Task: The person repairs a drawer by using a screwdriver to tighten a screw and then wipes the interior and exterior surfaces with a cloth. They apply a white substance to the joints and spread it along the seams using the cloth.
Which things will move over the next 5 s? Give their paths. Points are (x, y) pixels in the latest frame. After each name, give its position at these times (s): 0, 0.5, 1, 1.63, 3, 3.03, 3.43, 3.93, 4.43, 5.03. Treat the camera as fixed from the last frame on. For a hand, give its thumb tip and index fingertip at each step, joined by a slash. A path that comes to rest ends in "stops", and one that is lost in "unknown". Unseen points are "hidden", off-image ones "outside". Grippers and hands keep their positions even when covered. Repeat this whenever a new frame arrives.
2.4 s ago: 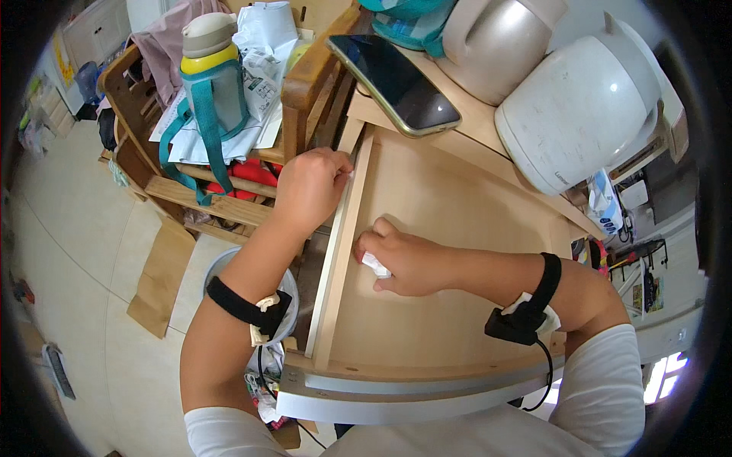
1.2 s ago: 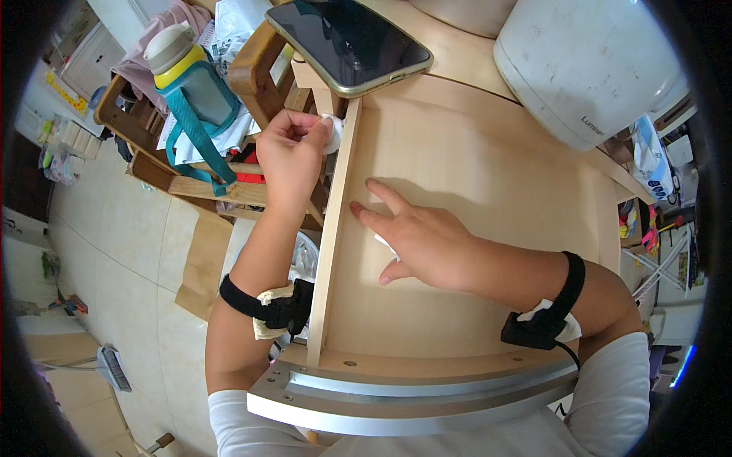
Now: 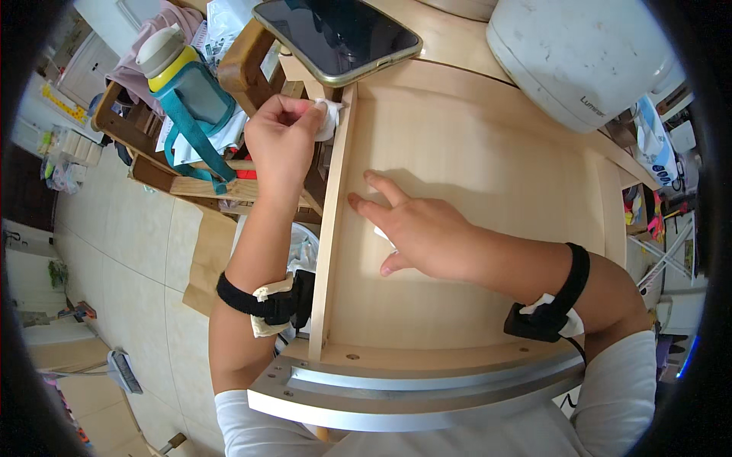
large crumpled white wipe: (383, 236) (385, 234) (385, 232) (402, 189) (687, 270) (685, 267) (679, 269) (659, 338) (631, 328) (628, 351)
small white wipe piece: (327, 119) (332, 96) (330, 109) (183, 283) hidden hidden hidden (490, 215) (542, 124) outside
left hand: (318, 107)/(311, 112) (313, 75)/(306, 84) (316, 93)/(307, 98) (171, 270)/(167, 263) (327, 127)/(332, 103) (328, 123)/(333, 98) (319, 119)/(318, 77) (434, 272)/(438, 207) (511, 167)/(490, 107) (423, 12)/outside
right hand: (392, 264)/(360, 203) (393, 264)/(361, 201) (394, 265)/(366, 202) (413, 238)/(399, 192) (674, 282)/(677, 254) (672, 280)/(675, 253) (665, 286)/(669, 256) (642, 361)/(649, 327) (618, 345)/(619, 324) (649, 308)/(633, 307)

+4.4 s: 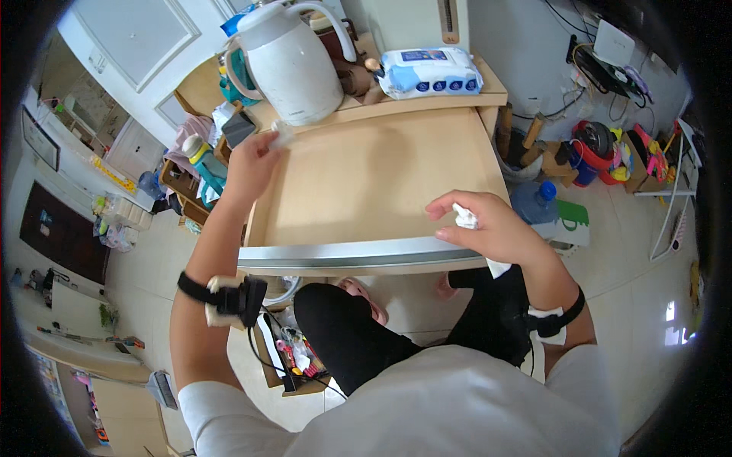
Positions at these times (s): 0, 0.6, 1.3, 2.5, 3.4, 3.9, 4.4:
large crumpled white wipe: (467, 218) (490, 247) (431, 243) (374, 191) (474, 132) (483, 147) (483, 172)
small white wipe piece: (280, 135) (259, 99) (280, 108) hidden hidden hidden hidden
left hand: (276, 154)/(275, 139) (260, 116)/(254, 96) (430, 252)/(427, 234) (344, 201)/(368, 180) (459, 133)/(473, 123) (466, 153)/(481, 141) (461, 172)/(488, 168)
right hand: (442, 235)/(434, 215) (472, 188)/(452, 197) (437, 221)/(428, 207) (523, 240)/(513, 220) (493, 200)/(490, 168) (492, 201)/(490, 169) (500, 201)/(498, 159)

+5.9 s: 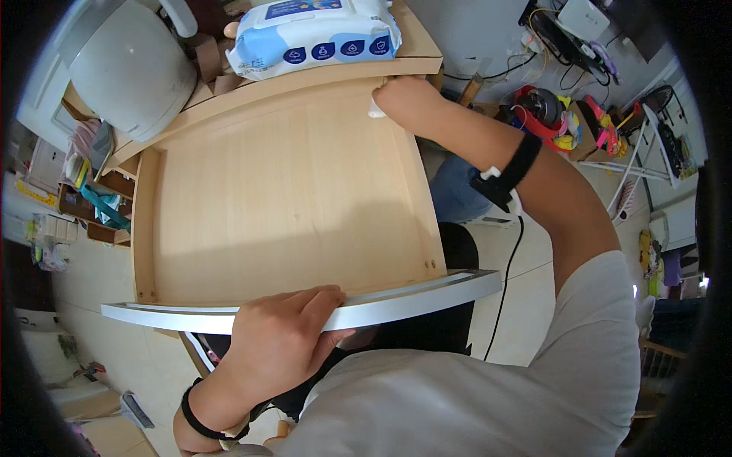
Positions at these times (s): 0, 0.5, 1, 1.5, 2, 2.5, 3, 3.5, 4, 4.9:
large crumpled white wipe: (376, 107) (432, 216) (443, 260) (389, 126) (345, 91) (366, 94) (430, 194) (422, 87) (410, 115) (460, 28)
right hand: (395, 108)/(391, 102) (448, 223)/(422, 213) (462, 258)/(437, 261) (395, 119)/(388, 113) (339, 82)/(337, 72) (383, 101)/(383, 96) (443, 186)/(429, 179) (416, 89)/(425, 75) (402, 118)/(407, 104) (459, 35)/(465, 22)

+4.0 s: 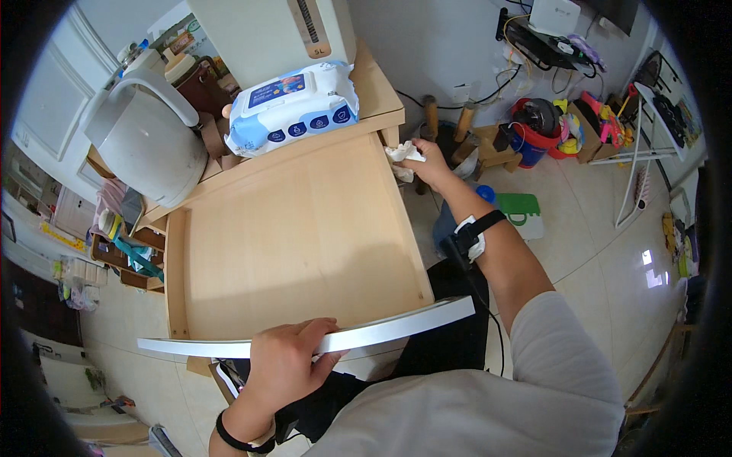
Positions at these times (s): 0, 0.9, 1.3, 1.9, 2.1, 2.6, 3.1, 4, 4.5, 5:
large crumpled white wipe: (403, 158) (422, 71) (377, 77) (388, 91) (388, 91) (388, 91) (388, 91) (388, 91) (388, 91) hidden
left hand: (338, 350)/(332, 331) (342, 346)/(330, 330) (347, 346)/(335, 324) (357, 344)/(345, 312) (356, 348)/(344, 314) (239, 349)/(219, 332) (201, 330)/(178, 313) (312, 291)/(312, 291) (320, 275)/(323, 278) (318, 276)/(324, 277)
right hand: (396, 162)/(400, 147) (422, 78)/(425, 64) (377, 103)/(374, 97) (394, 122)/(371, 61) (465, 194)/(432, 106) (405, 324)/(422, 295) (399, 303)/(426, 269) (375, 235)/(407, 209) (375, 242)/(405, 215) (374, 243)/(402, 215)

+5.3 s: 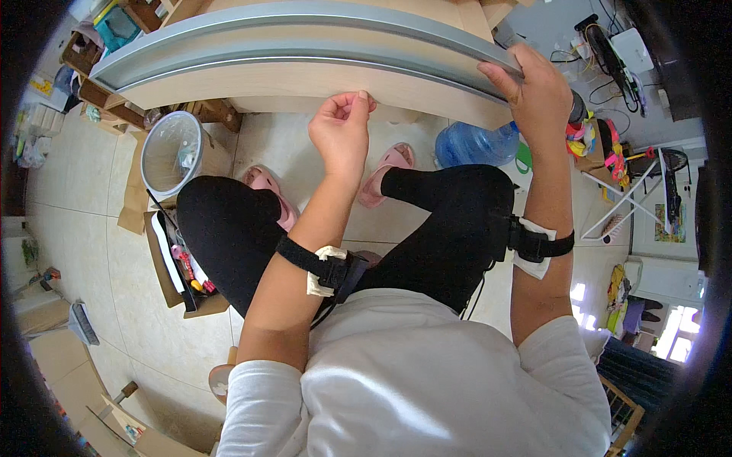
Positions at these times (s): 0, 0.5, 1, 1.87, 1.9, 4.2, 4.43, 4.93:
left hand: (362, 92)/(363, 99) (360, 93)/(360, 98) (363, 93)/(361, 101) (361, 93)/(360, 100) (361, 92)/(360, 100) (356, 98)/(353, 102) (352, 103)/(349, 106) (330, 164)/(323, 161)
right hand: (480, 67)/(512, 60) (476, 69)/(514, 67) (478, 66)/(510, 59) (473, 70)/(511, 63) (473, 70)/(511, 63) (472, 70)/(511, 67) (472, 70)/(511, 64) (382, 163)/(373, 145)

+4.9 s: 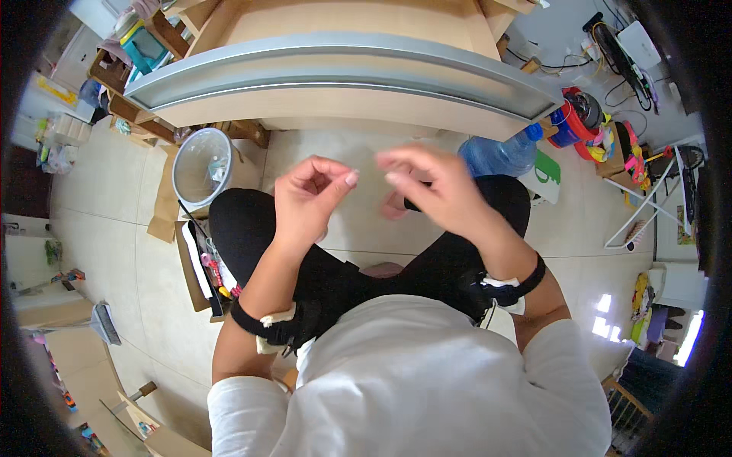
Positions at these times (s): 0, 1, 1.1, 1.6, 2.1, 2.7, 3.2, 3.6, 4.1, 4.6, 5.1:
left hand: (351, 177)/(345, 174) (323, 206)/(319, 200) (322, 208)/(321, 201) (303, 211)/(306, 198) (209, 182)/(205, 174) (193, 168)/(191, 168) (189, 171)/(189, 171) (171, 164)/(169, 158) (213, 117)/(213, 91) (331, 92)/(324, 66) outside
right hand: (397, 175)/(388, 159) (332, 199)/(332, 202) (333, 199)/(333, 203) (321, 187)/(317, 197) (209, 168)/(210, 176) (223, 152)/(223, 158) (221, 159)/(220, 166) (211, 164)/(210, 169) (308, 76)/(293, 70) (486, 68)/(489, 64) (450, 83)/(467, 75)

